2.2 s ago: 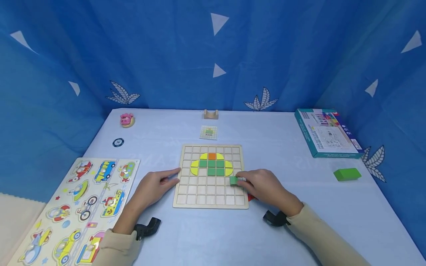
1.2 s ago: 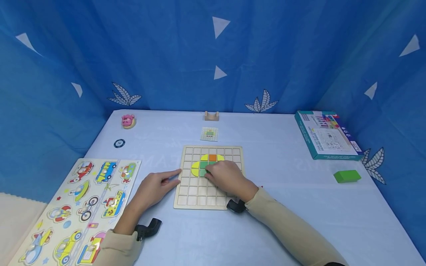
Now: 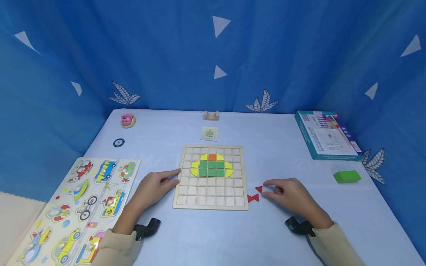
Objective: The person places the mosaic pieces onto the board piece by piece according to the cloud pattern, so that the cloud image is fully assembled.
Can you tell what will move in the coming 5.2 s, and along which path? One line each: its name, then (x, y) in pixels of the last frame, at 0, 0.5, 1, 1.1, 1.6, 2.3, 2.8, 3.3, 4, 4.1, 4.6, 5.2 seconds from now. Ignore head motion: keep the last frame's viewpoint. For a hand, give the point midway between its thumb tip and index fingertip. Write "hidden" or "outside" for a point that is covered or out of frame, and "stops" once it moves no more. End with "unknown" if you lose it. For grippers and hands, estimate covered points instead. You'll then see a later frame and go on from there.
red triangle mosaic piece: (259, 189) (259, 189) (258, 189) (257, 188) (234, 185) (201, 183) stops
right hand: (264, 193) (262, 193) (260, 192) (259, 192) (235, 189) (202, 186) (201, 185) (214, 180) (259, 199) (260, 200) (259, 206) (255, 204)

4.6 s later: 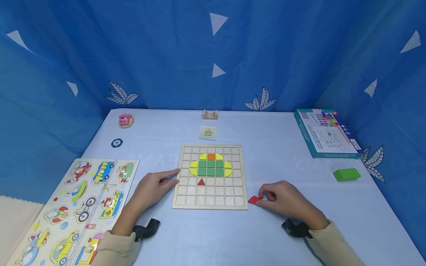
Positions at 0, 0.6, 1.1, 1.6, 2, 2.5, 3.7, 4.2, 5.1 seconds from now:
red triangle mosaic piece: (256, 199) (257, 198) (256, 196) (239, 190) (218, 182) (210, 182) stops
right hand: (258, 205) (255, 204) (254, 201) (237, 196) (214, 187) (206, 185) (244, 190) (253, 202) (252, 201)

